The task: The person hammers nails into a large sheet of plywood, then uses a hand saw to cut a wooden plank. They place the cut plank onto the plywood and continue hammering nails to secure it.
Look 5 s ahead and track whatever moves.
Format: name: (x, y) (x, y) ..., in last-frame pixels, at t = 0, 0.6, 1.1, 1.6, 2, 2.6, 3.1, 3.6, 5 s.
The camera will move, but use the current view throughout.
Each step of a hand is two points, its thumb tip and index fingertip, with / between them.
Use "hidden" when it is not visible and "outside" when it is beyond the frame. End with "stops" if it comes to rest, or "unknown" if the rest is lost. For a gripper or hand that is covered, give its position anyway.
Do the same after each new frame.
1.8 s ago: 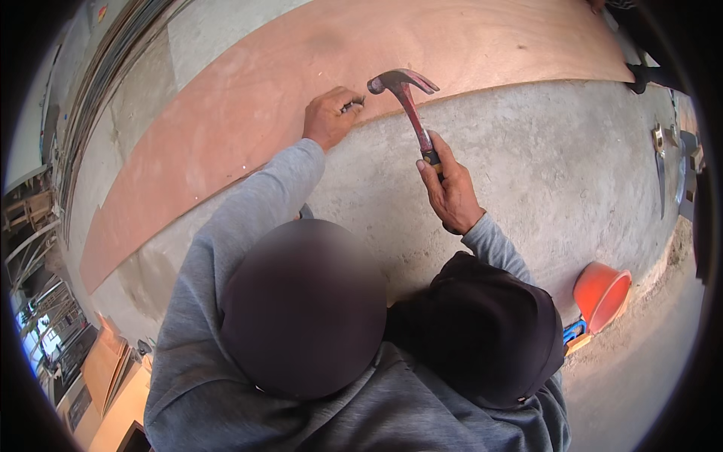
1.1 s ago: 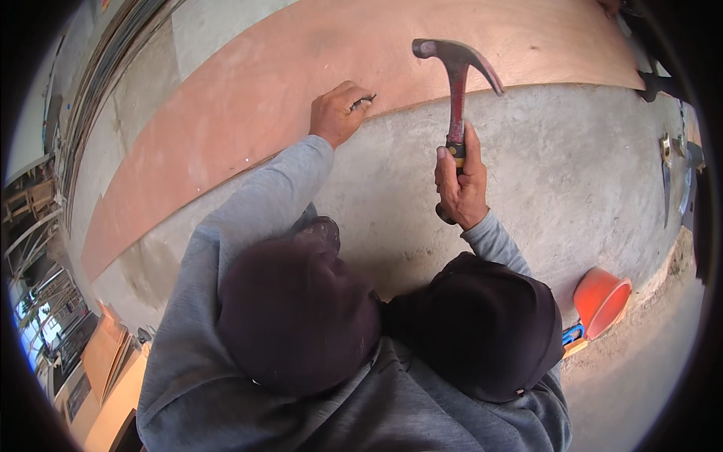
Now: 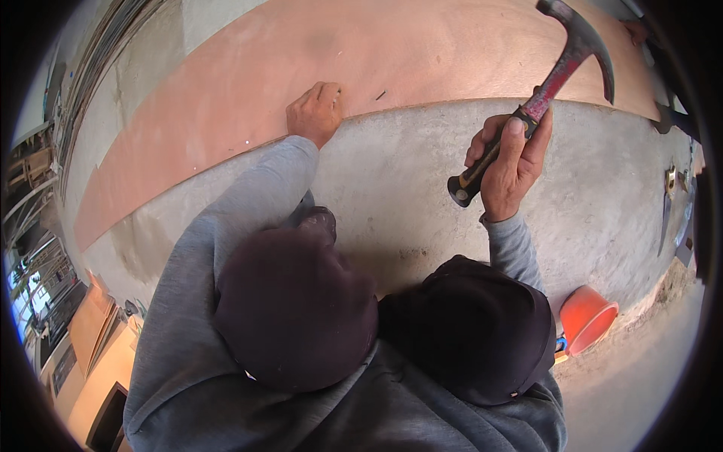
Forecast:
red claw hammer: (542, 96) (441, 125) (487, 79) (446, 113) (424, 128) (493, 148) (596, 175) (581, 173) (582, 136)
handful of nails: hidden hidden hidden hidden hidden (436, 171) (517, 180) (531, 93) (525, 83)
steel nail: hidden hidden hidden hidden hidden hidden (540, 183) (542, 101) (534, 84)
left hand: (335, 98)/(336, 91) (336, 93)/(335, 90) (336, 98)/(335, 94) (339, 99)/(339, 95) (339, 97)/(337, 94) (450, 188)/(452, 162) (530, 192)/(527, 187) (541, 105)/(542, 104) (534, 85)/(536, 83)
right hand: (506, 137)/(517, 107) (440, 146)/(447, 117) (475, 127)/(485, 96) (440, 143)/(443, 112) (439, 159)/(438, 131) (468, 194)/(478, 173) (566, 191)/(575, 179) (564, 183)/(562, 179) (574, 161)/(590, 135)

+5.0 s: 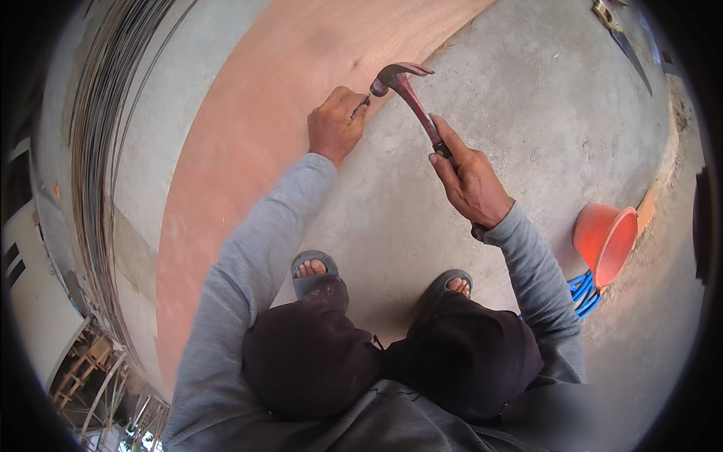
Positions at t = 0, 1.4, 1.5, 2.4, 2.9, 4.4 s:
red claw hammer: (427, 124) (432, 126) (444, 109) (408, 130) (420, 107) (542, 105)
handful of nails: (355, 112) hidden hidden (325, 115) (313, 114) (496, 79)
steel nail: (366, 99) (367, 116) (367, 116) hidden hidden hidden
left hand: (364, 104)/(364, 100) (334, 127)/(333, 119) (334, 127)/(333, 117) (322, 123)/(318, 111) (314, 121)/(308, 110) (514, 81)/(510, 82)
right hand: (435, 160)/(438, 112) (434, 152)/(435, 108) (450, 141)/(458, 98) (425, 160)/(416, 118) (426, 153)/(415, 116) (526, 87)/(525, 94)

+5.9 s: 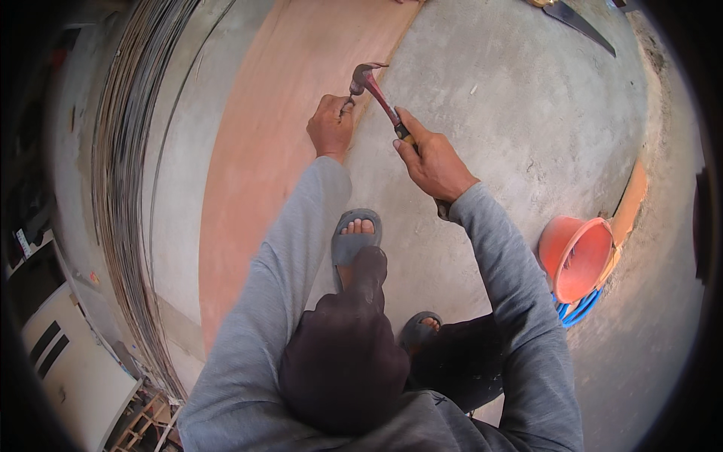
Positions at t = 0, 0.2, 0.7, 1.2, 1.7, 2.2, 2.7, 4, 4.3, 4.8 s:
red claw hammer: (391, 114) (424, 91) (393, 115) (444, 65) (388, 135) (416, 98) (408, 114) (464, 126) (463, 124) (456, 139)
handful of nails: (343, 110) (346, 108) hidden hidden hidden hidden (330, 128) (405, 160) (379, 53) (386, 19)
steel nail: hidden hidden hidden hidden hidden hidden hidden (422, 154) (393, 44) (396, 11)
left hand: (348, 104)/(348, 102) (348, 106)/(349, 103) (335, 130)/(332, 125) (338, 129)/(336, 129) (339, 128)/(336, 126) (340, 133)/(337, 130) (332, 133)/(329, 128) (414, 162)/(416, 156) (392, 53)/(390, 51) (397, 17)/(394, 15)
right hand: (395, 140)/(398, 101) (407, 130)/(415, 96) (400, 137)/(405, 102) (425, 108)/(437, 78) (402, 131)/(411, 101) (415, 133)/(423, 110) (409, 146)/(417, 110) (430, 149)/(442, 147) (446, 140)/(449, 143) (444, 161)/(453, 151)

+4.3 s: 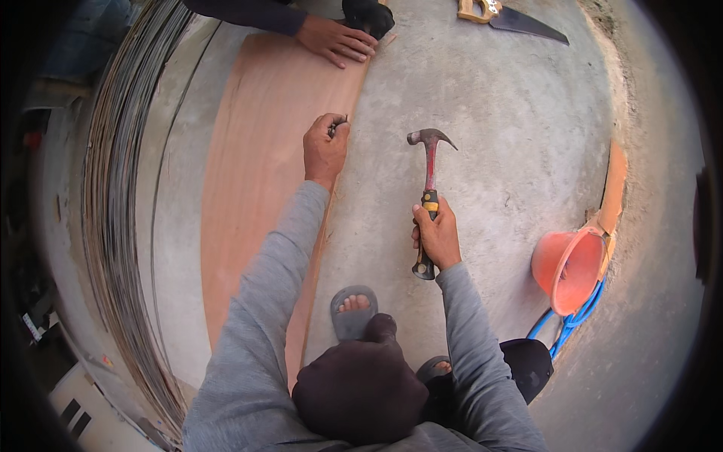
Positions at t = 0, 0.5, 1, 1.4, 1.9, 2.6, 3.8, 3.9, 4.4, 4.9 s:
red claw hammer: (430, 184) (426, 192) (430, 187) (418, 64) (391, 3) (385, 2) (386, 12) outside (361, 34) (367, 20)
handful of nails: (333, 129) (334, 86) (348, 47) (355, 50) (362, 53) (348, 54) (347, 59) (346, 56) (342, 60) (340, 61)
steel nail: (345, 119) (341, 77) (354, 39) (359, 40) (363, 42) (360, 47) (360, 47) (360, 47) hidden hidden
left hand: (346, 126)/(345, 123) (344, 82)/(340, 78) (353, 44)/(350, 41) (358, 47)/(356, 43) (362, 51)/(360, 47) (346, 52)/(345, 47) (343, 54)/(341, 48) (344, 55)/(341, 49) (337, 56)/(336, 50) (337, 57)/(334, 51)
right hand: (416, 206)/(420, 205) (420, 221)/(427, 206) (427, 225)/(432, 209) (423, 116)/(430, 85) (410, 39)/(416, 16) (407, 53)/(411, 31) (410, 50)/(412, 33) (422, 13)/outside (398, 59)/(396, 31) (403, 67)/(401, 35)

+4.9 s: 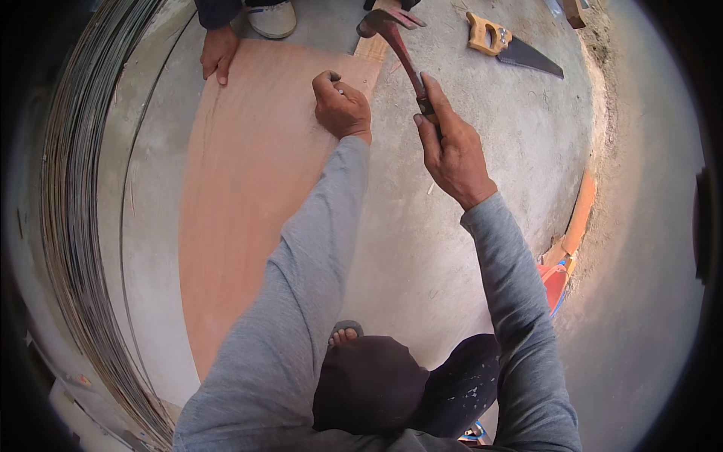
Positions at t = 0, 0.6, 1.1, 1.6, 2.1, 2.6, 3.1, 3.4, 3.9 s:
red claw hammer: (417, 88) (526, 250) (509, 255) (525, 236) (532, 218) (545, 180) stops
short wooden block: hidden hidden hidden hidden outside outside outside (487, 30) (437, 118)
long plywood sheet: (228, 243) (228, 243) (228, 243) (228, 243) (228, 243) (228, 243) (228, 243) (233, 220) (225, 187)
long wooden plank: (371, 47) (371, 47) (371, 47) (371, 47) (371, 47) (371, 47) (371, 47) (383, 13) (394, 9)
handful of nails: (339, 88) (354, 86) (525, 225) hidden hidden hidden hidden hidden hidden
left hand: (335, 83)/(332, 75) (363, 80)/(353, 75) (528, 229)/(520, 223) (465, 152)/(478, 123) (352, 178)/(334, 125) (375, 105)/(344, 60) (371, 89)/(340, 70) stops
right hand: (422, 123)/(426, 82) (519, 269)/(526, 253) (496, 278)/(502, 264) (508, 262)/(521, 246) (522, 227)/(531, 218) (497, 26)/(505, 29) outside (498, 70)/(494, 53) (469, 170)/(459, 139)

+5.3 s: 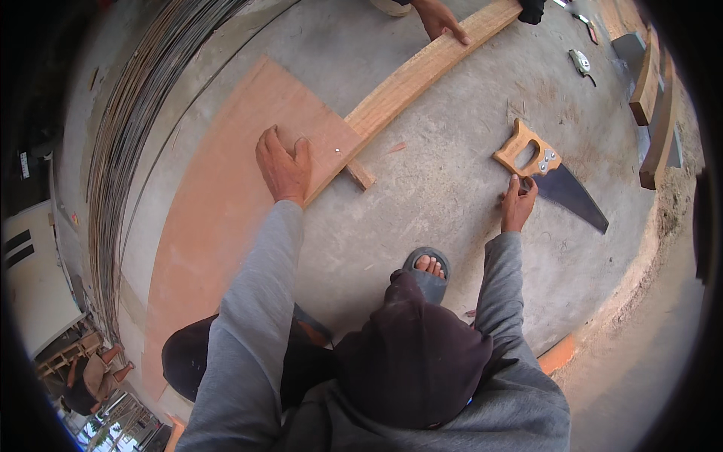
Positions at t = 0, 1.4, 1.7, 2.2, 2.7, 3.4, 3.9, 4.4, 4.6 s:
hand saw with wooden handle: (554, 179) (439, 218) (448, 185) (443, 177) (401, 171) (415, 157) (414, 194) (416, 199) (372, 146)
left hand: (301, 138)/(273, 124) (297, 160)/(277, 148) (326, 174)/(293, 156) (335, 162)/(290, 150) stops
right hand: (513, 171)/(525, 176) (551, 390)/(581, 358) (535, 250)/(545, 218) (551, 261)/(514, 236) (456, 227)/(409, 235) (474, 228)/(484, 182) (470, 283)/(475, 235) (470, 273)/(472, 229) (448, 253)/(446, 205)

